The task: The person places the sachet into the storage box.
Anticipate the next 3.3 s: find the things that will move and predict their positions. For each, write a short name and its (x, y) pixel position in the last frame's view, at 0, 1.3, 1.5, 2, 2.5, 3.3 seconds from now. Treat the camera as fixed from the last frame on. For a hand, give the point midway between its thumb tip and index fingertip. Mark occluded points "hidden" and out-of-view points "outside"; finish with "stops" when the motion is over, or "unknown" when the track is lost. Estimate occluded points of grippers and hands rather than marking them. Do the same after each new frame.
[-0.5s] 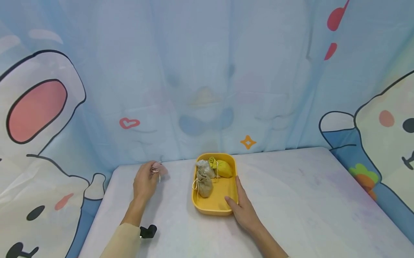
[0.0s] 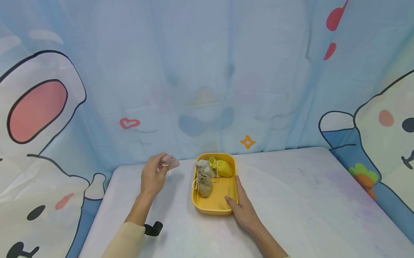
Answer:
pink drawstring sachet: (170, 161) (196, 159) (201, 160) (216, 165) (224, 177) hidden
left hand: (181, 159) (205, 155) (210, 158) (224, 162) (233, 173) unknown

